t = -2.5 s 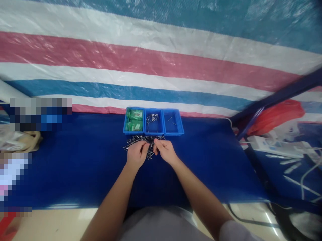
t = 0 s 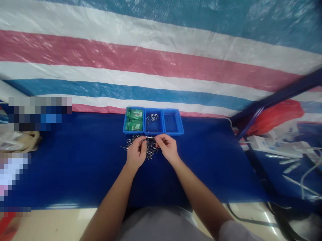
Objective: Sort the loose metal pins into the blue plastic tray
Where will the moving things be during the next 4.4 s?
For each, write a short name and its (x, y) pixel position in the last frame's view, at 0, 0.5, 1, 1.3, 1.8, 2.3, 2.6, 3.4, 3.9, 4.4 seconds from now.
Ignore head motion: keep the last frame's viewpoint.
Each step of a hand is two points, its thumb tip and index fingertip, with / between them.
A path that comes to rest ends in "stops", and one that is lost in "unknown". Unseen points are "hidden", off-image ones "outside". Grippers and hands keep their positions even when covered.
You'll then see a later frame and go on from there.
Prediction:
right hand: (156, 138)/(155, 140) (156, 138)/(155, 139) (159, 136)/(157, 133) (154, 140)/(153, 133) (153, 145)/(148, 143) (153, 146)/(147, 144) (154, 145)/(147, 144) (154, 146)/(145, 145) (156, 140)/(155, 140) (153, 140)/(153, 138)

